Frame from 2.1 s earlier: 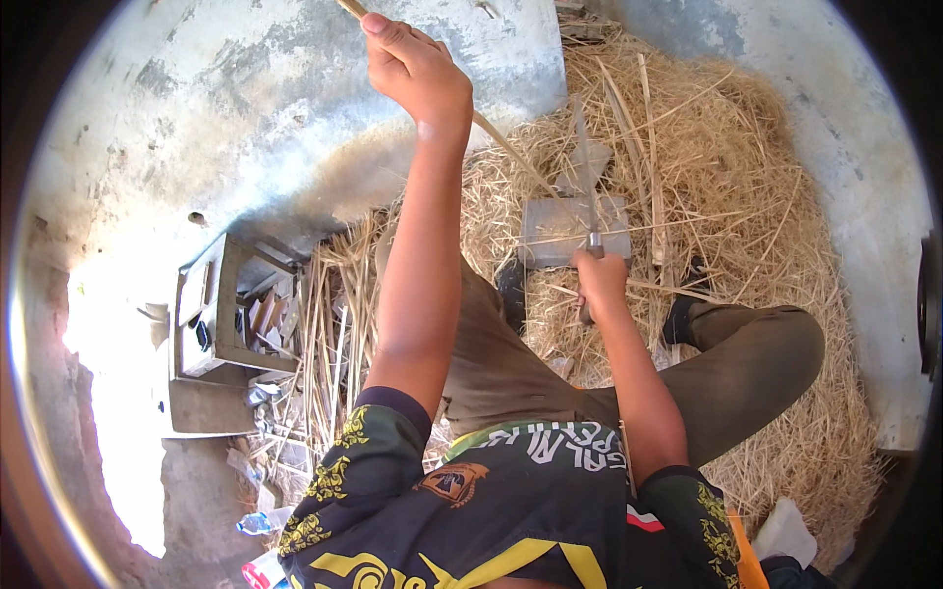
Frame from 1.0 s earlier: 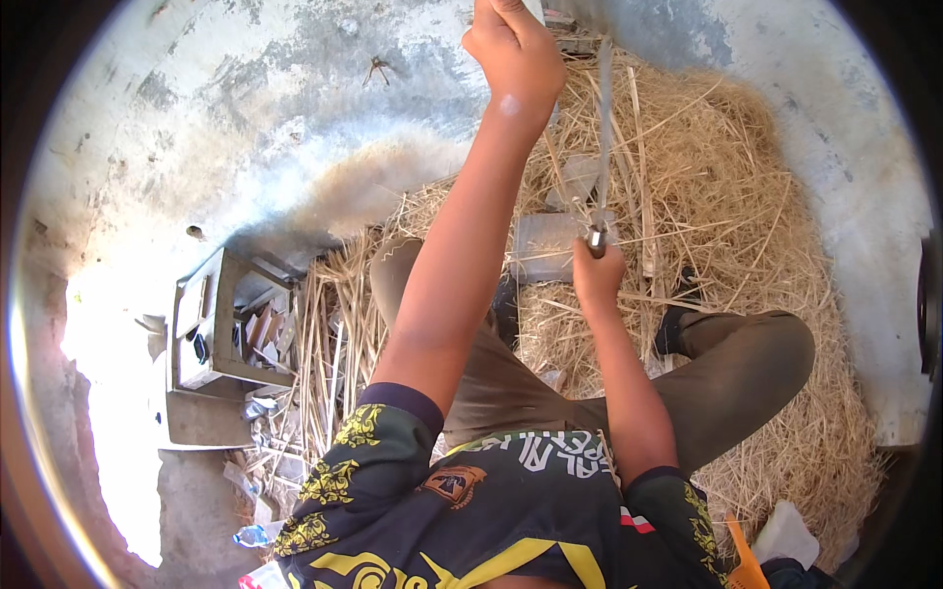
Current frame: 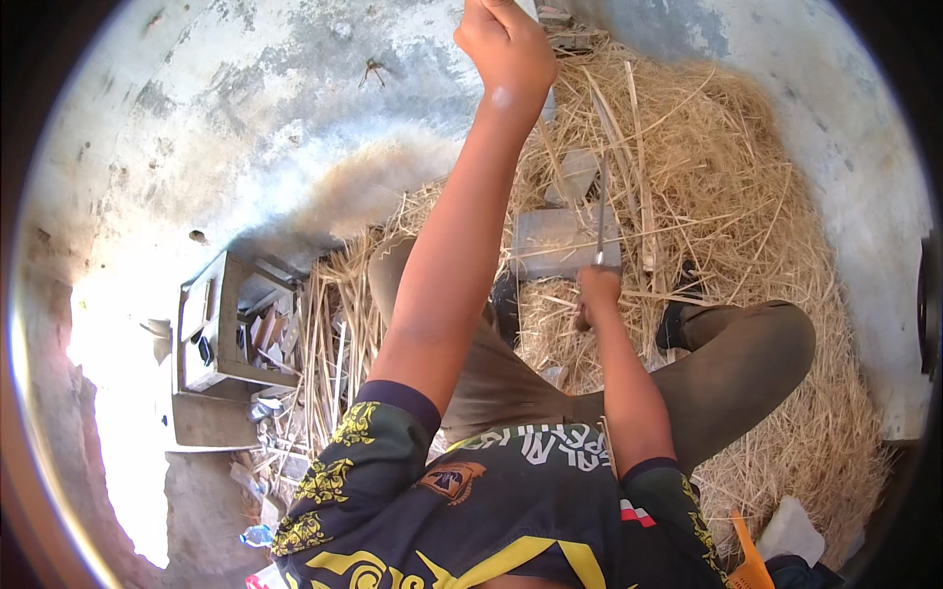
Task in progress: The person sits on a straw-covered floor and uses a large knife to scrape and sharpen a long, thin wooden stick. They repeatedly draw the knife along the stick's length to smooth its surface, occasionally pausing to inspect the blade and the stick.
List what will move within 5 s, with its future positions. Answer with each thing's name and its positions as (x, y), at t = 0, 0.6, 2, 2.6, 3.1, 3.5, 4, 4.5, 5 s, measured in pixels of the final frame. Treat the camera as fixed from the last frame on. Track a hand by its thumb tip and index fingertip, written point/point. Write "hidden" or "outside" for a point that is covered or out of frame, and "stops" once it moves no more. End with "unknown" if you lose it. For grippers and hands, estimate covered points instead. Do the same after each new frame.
large knife with wooden handle: (601, 231) (578, 202) (592, 175) (606, 142) (577, 246) (593, 216) (587, 235) (602, 189) (580, 185)
long thin wooden stick: (545, 140) (527, 128) (534, 113) (530, 94) (528, 108) (528, 117) (535, 114) (551, 108) (575, 83)
left hand: outside/(515, 5) outside/(495, 24) outside/(497, 1) outside/(487, 2) outside/(498, 2) outside/(490, 8) outside/(510, 5) outside outside
right hand: (582, 266)/(584, 278) (577, 257)/(581, 272) (571, 246)/(589, 258) (579, 253)/(601, 265) (565, 290)/(571, 300) (565, 272)/(572, 287) (572, 275)/(572, 293) (575, 248)/(581, 254) (547, 235)/(548, 240)

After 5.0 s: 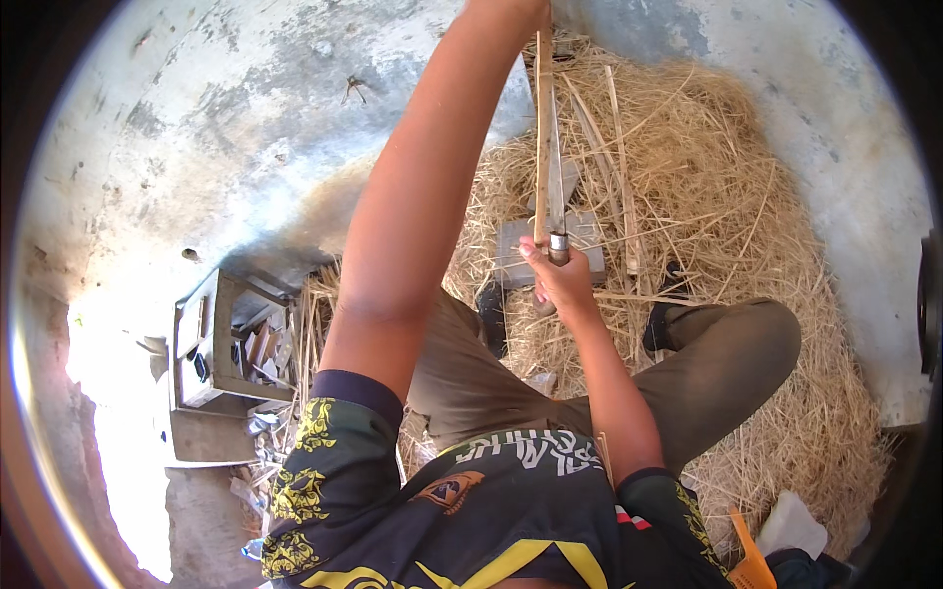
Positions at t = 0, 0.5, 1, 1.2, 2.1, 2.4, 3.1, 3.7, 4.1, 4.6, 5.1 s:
large knife with wooden handle: (557, 194) (591, 184) (598, 209) (581, 213) (598, 219) (582, 182) (591, 151) (662, 178) (685, 171) (655, 181) (671, 206)
long thin wooden stick: (544, 96) (615, 141) (597, 189) (574, 209) (464, 96) (490, 117) (494, 107) (504, 115) (476, 120) (461, 128) (477, 138)
left hand: outside (514, 251)/(539, 241) (509, 337)/(524, 335) (509, 339)/(529, 336) outside outside outside outside outside/(422, 9) outside/(411, 37) (436, 12)/(444, 81)
right hand: (525, 245)/(528, 249) (549, 228)/(543, 243) (562, 234)/(553, 244) (563, 235)/(553, 242) (559, 248)/(567, 264) (547, 244)/(554, 267) (551, 253)/(558, 282) (566, 259)/(576, 280) (582, 253)/(597, 275) (577, 268)/(583, 290) (582, 292)/(590, 311)

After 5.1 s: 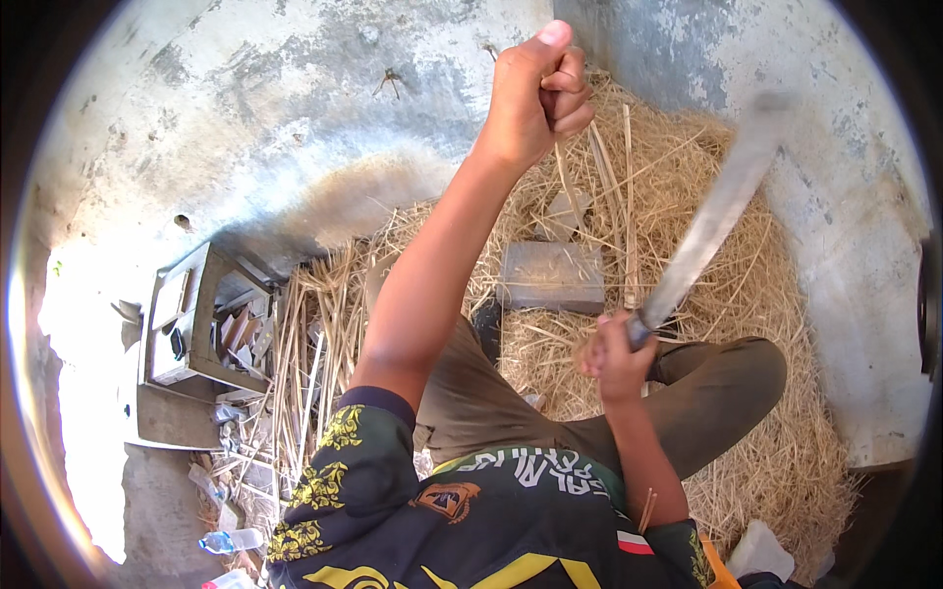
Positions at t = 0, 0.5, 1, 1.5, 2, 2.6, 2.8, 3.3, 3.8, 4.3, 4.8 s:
large knife with wooden handle: (693, 250) (631, 261) (619, 253) (616, 231) (660, 185) (625, 211) (707, 206) (624, 253) (617, 264) (562, 246) (618, 244)
long thin wooden stick: (561, 162) (571, 179) (570, 180) (583, 177) (583, 122) (552, 110) (582, 127) (595, 137) (573, 125) (505, 126) (547, 131)
left hand: (557, 33)/(536, 99) (566, 33)/(552, 120) (562, 41)/(563, 85) (601, 33)/(582, 97) outside/(589, 16) outside outside outside outside outside outside
right hand: (602, 319)/(607, 337) (600, 325)/(602, 344) (588, 294)/(592, 307) (590, 281)/(594, 295) (593, 268)/(601, 291) (598, 287)/(608, 306) (604, 283)/(618, 309) (602, 317)/(611, 331) (589, 317)/(599, 337) (566, 314)/(577, 325) (602, 315)/(617, 326)

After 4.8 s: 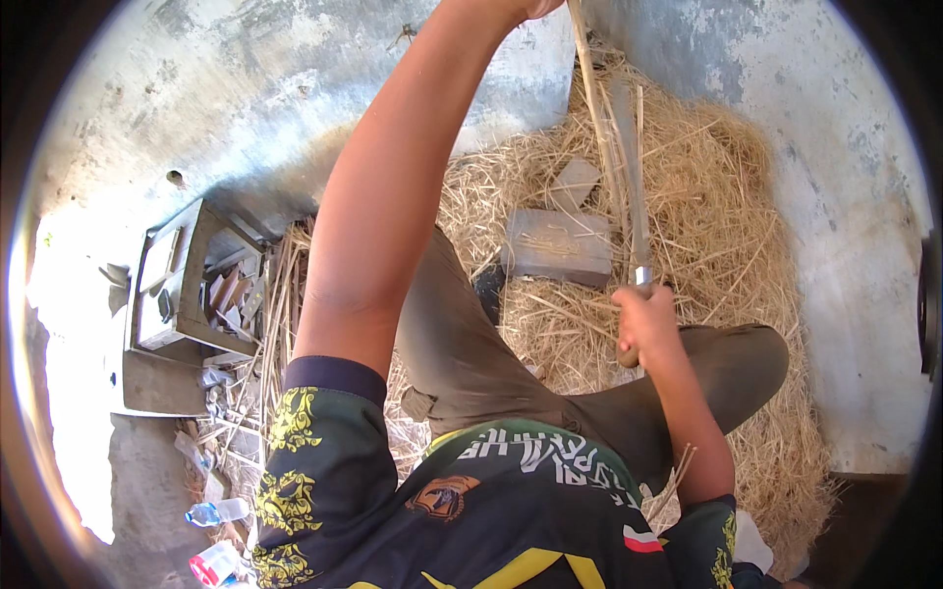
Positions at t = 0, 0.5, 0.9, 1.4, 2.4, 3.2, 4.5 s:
large knife with wooden handle: (638, 221) (665, 208) (695, 180) (705, 200) (579, 226) (579, 224) (586, 232)
long thin wooden stick: (592, 96) (588, 83) (586, 109) (596, 117) (572, 136) (570, 122) (597, 104)
left hand: outside outside outside outside/(603, 19) (608, 66)/(550, 96) (495, 45)/(502, 96) unknown
right hand: (617, 291)/(630, 302) (639, 270)/(652, 289) (619, 239)/(627, 258) (611, 238)/(615, 252) (585, 267)/(585, 280) (579, 269)/(583, 279) (576, 265)/(583, 286)

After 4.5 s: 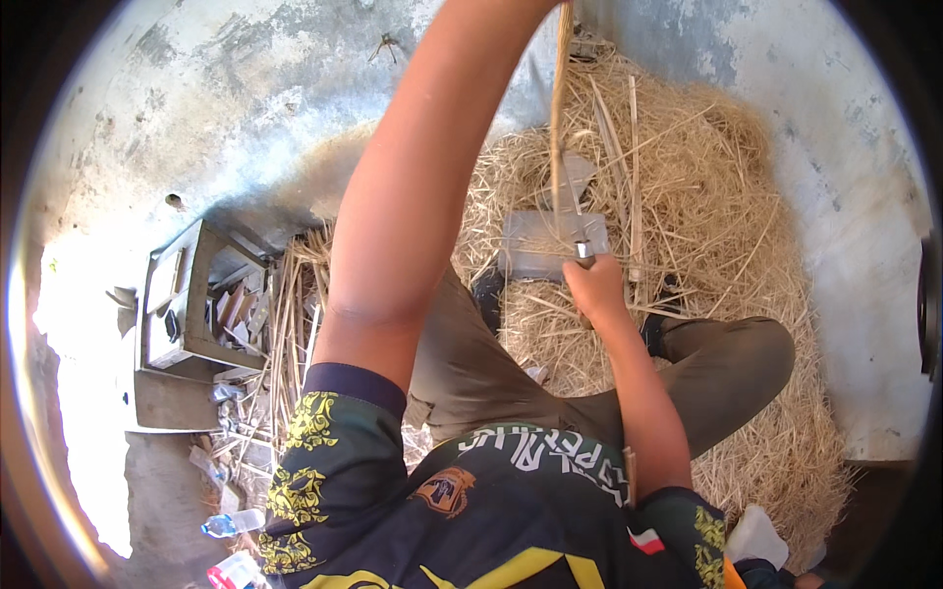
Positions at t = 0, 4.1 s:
large knife with wooden handle: (579, 224) (568, 242)

